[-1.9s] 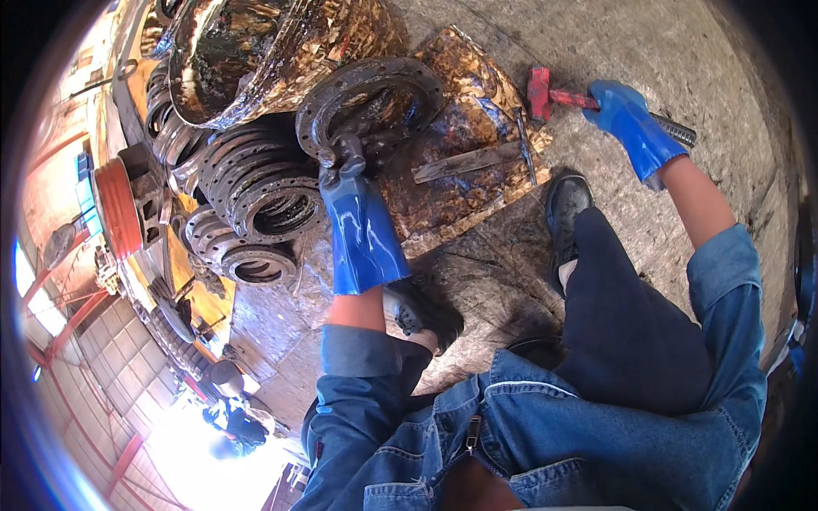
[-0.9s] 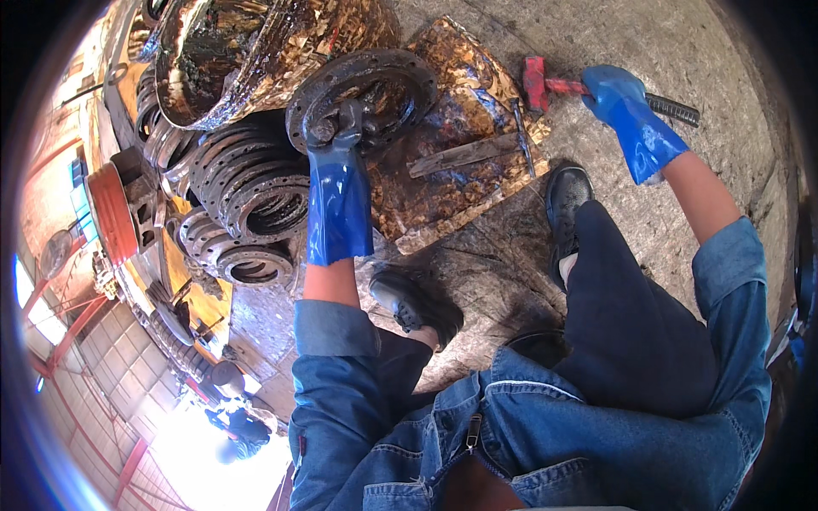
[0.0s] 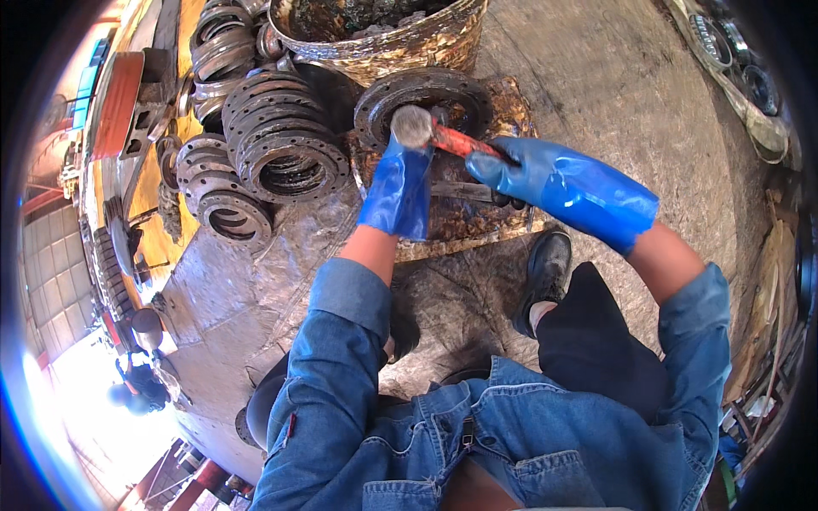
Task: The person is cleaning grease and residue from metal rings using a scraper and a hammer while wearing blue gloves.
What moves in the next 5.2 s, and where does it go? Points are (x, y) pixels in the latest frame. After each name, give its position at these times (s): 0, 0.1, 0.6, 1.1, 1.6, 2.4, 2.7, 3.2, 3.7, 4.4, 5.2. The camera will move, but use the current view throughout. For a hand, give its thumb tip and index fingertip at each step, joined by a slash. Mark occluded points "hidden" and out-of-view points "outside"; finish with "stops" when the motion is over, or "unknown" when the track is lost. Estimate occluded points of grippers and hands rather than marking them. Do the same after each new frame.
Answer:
red-headed hammer: (458, 143) (447, 148) (461, 139) (464, 161) (473, 158) (567, 144) (581, 153) stops
steel chisel: hidden hidden hidden hidden hidden (430, 255) (435, 266) (472, 255) stops
flat metal scraper with bolt handle: (463, 192) (463, 192) (463, 192) (463, 192) (463, 192) (463, 192) (463, 192) (489, 190) (519, 171) (510, 167) (465, 174)
wide metal flange ring with bolt holes: (423, 110) (423, 110) (423, 110) (423, 110) (423, 110) (423, 110) (423, 110) (433, 116) (426, 124) (381, 201) (359, 195)
left hand: (445, 133)/(439, 111) (443, 136)/(437, 114) (451, 135)/(446, 114) (453, 136)/(450, 115) (460, 141)/(457, 121) (429, 219)/(436, 223) (433, 240)/(437, 238) (467, 91)/(448, 65) (461, 95)/(435, 91) (350, 213)/(337, 209) (326, 175)/(328, 173)
right hand: (468, 164)/(491, 162) (463, 166)/(487, 162) (470, 166)/(495, 170) (473, 183)/(489, 180) (481, 184)/(506, 189) (568, 151)/(580, 147) (526, 184)/(537, 181) (536, 182)/(543, 177) (538, 189)/(543, 181) (521, 203)/(525, 196) (506, 179)/(499, 184)

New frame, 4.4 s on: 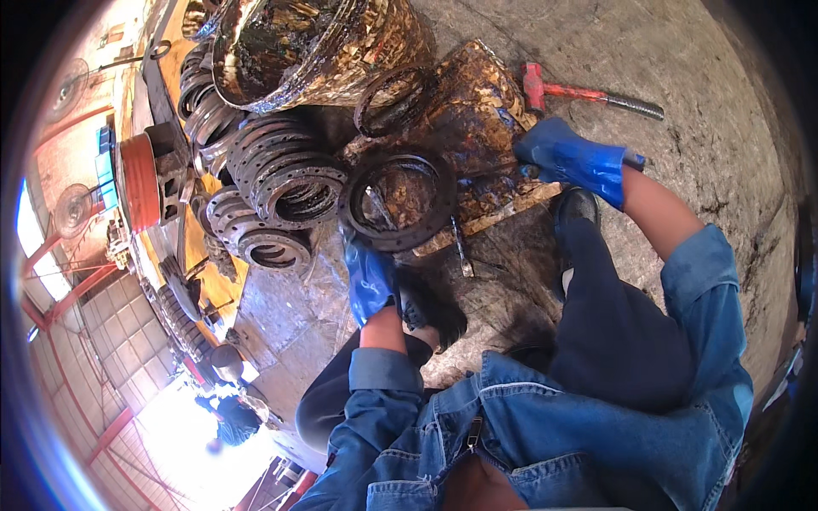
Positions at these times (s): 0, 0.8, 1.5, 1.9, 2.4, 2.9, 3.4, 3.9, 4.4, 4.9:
flat metal scraper with bolt handle: (514, 128) (462, 150) (393, 154) (431, 158) (445, 187) (437, 225) (427, 186) (397, 5) (426, 157) (380, 197)
wide metal flange ring with bolt holes: (397, 197) (372, 198) (371, 195) (372, 196) (372, 194) (368, 196) (373, 197) (377, 184) (372, 197) (373, 196)
left hand: (363, 219)/(353, 217) (325, 193)/(332, 189) (315, 197)/(328, 191) (317, 197)/(330, 190) (318, 203)/(329, 196) (318, 205)/(329, 197) (319, 200)/(328, 193) (327, 189)/(335, 182) (322, 198)/(327, 191) (321, 200)/(326, 193)
right hand: (530, 163)/(534, 155) (494, 146)/(495, 151) (422, 156)/(424, 140) (470, 156)/(444, 151) (459, 179)/(474, 177) (444, 219)/(451, 213) (462, 165)/(452, 188) (482, 56)/(479, 36) (444, 142)/(438, 129) (415, 204)/(388, 193)

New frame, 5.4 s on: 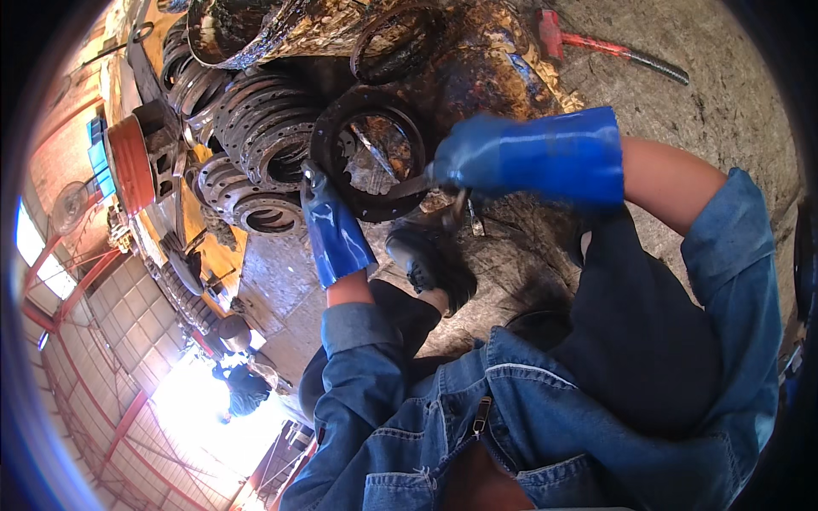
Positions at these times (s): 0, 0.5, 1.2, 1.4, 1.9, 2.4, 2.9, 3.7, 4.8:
flat metal scraper with bolt handle: (422, 184) (391, 106) (435, 108) (446, 144) (422, 168) outside outside (525, 82) (558, 87)
wide metal flange ring with bolt holes: (371, 153) (376, 150) (374, 149) (373, 153) (369, 149) (375, 147) (378, 149) (295, 253) (280, 219)
left hand: (316, 162)/(321, 155) (324, 156)/(327, 149) (322, 151)/(330, 145) (323, 154)/(329, 149) (326, 151)/(327, 147) (337, 137)/(332, 136) (359, 133)/(359, 129) (278, 246)/(284, 245) (254, 221)/(257, 217)
right hand: (461, 177)/(448, 173) (407, 75)/(411, 82) (455, 97)/(453, 99) (467, 128)/(464, 132) (453, 148)/(437, 168) (541, 55)/(522, 13) (550, 39)/outside (570, 108)/(539, 79) (572, 103)/(562, 87)

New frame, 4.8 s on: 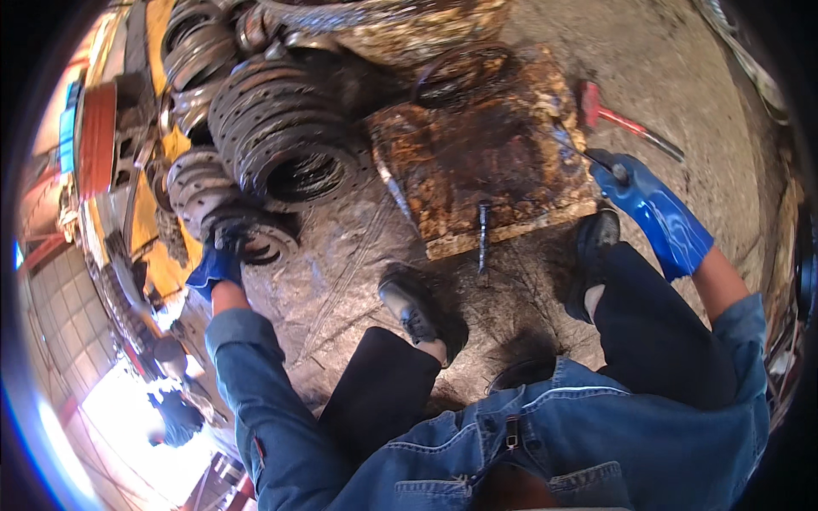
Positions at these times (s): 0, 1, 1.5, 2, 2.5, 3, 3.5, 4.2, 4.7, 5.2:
flat metal scraper with bolt handle: (588, 156) (577, 154) (715, 272) (430, 465) (415, 430) (468, 337) (483, 286) (539, 283) (516, 226) (463, 284)
thin greasy metal ring: (465, 74) (491, 84) (373, 311) (346, 327) (351, 337) (351, 422) (337, 435) (306, 460) (252, 485) outside
left hand: (224, 234)/(227, 230) (434, 105)/(436, 92) (310, 262)/(295, 222) (298, 266)/(285, 239) (318, 268)/(304, 238) (297, 327)/(304, 293) (251, 353)/(244, 312) (211, 369)/(205, 347) (165, 385)/(166, 357) (137, 431)/(153, 417)
right hand: (599, 173)/(591, 156) (592, 176)/(581, 162) (743, 310)/(724, 256) (546, 441)/(507, 467) (519, 427)/(474, 433) (572, 336)/(523, 315) (602, 297)/(579, 229) (652, 305)/(631, 248) (621, 194)/(590, 178) (581, 247)/(535, 284)

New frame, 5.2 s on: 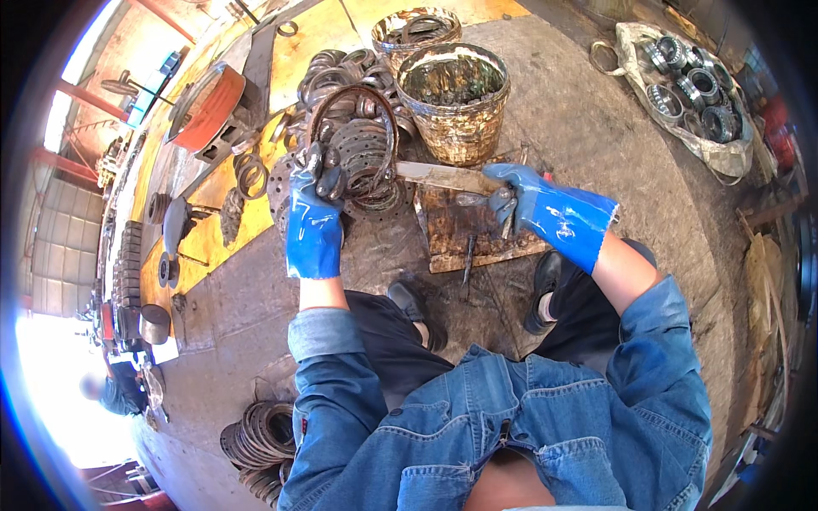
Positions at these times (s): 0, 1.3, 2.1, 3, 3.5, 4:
flat metal scraper with bolt handle: (452, 178) (491, 115) (420, 187) (453, 143) (415, 193) (446, 144)
thin greasy metal ring: (353, 143) (328, 123) (360, 132) (347, 126) (353, 131) (332, 134)
left hand: (310, 148)/(322, 153) (274, 147)/(286, 130) (318, 139)/(327, 131) (300, 148)/(312, 131) (298, 152)/(313, 137) (274, 151)/(290, 135)
right hand: (490, 164)/(478, 185) (511, 133)/(509, 124) (448, 189)/(442, 191) (497, 148)/(483, 152) (458, 191)/(438, 198) (484, 159)/(480, 166)

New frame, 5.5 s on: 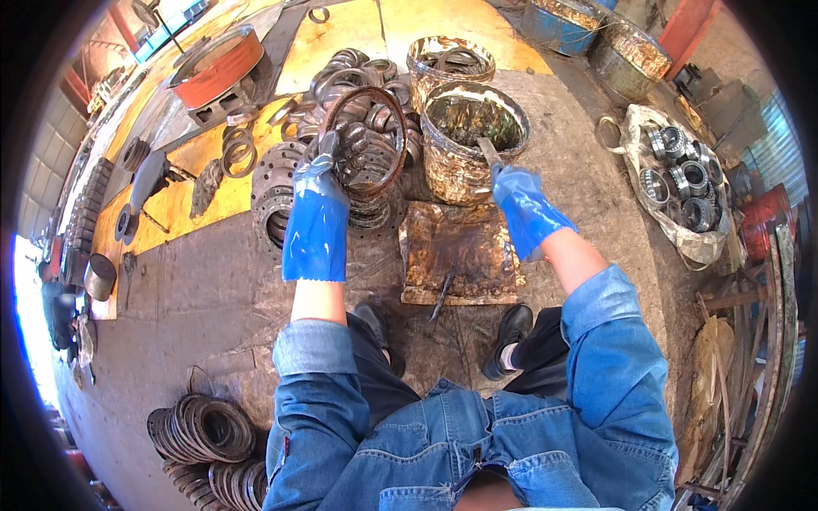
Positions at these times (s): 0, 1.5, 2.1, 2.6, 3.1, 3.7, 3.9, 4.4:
flat metal scraper with bolt handle: (492, 157) (468, 207) (467, 197) (462, 196) (464, 196) (480, 187) (485, 186) (481, 195)
thin greasy metal ring: (363, 141) (407, 204) (408, 194) (407, 202) (405, 203) (388, 190) (388, 181) (387, 168)
left hand: (324, 141)/(333, 132) (428, 167)/(422, 152) (397, 175)/(396, 166) (396, 180)/(397, 172) (395, 176)/(395, 174) (350, 155)/(363, 160) (343, 147)/(361, 155) (334, 140)/(353, 152)
right hand: (500, 175)/(495, 150) (503, 201)/(487, 209) (492, 241)/(483, 211) (492, 242)/(478, 206) (494, 239)/(485, 208) (509, 197)/(505, 205) (517, 195)/(511, 208) (510, 190)/(502, 198)

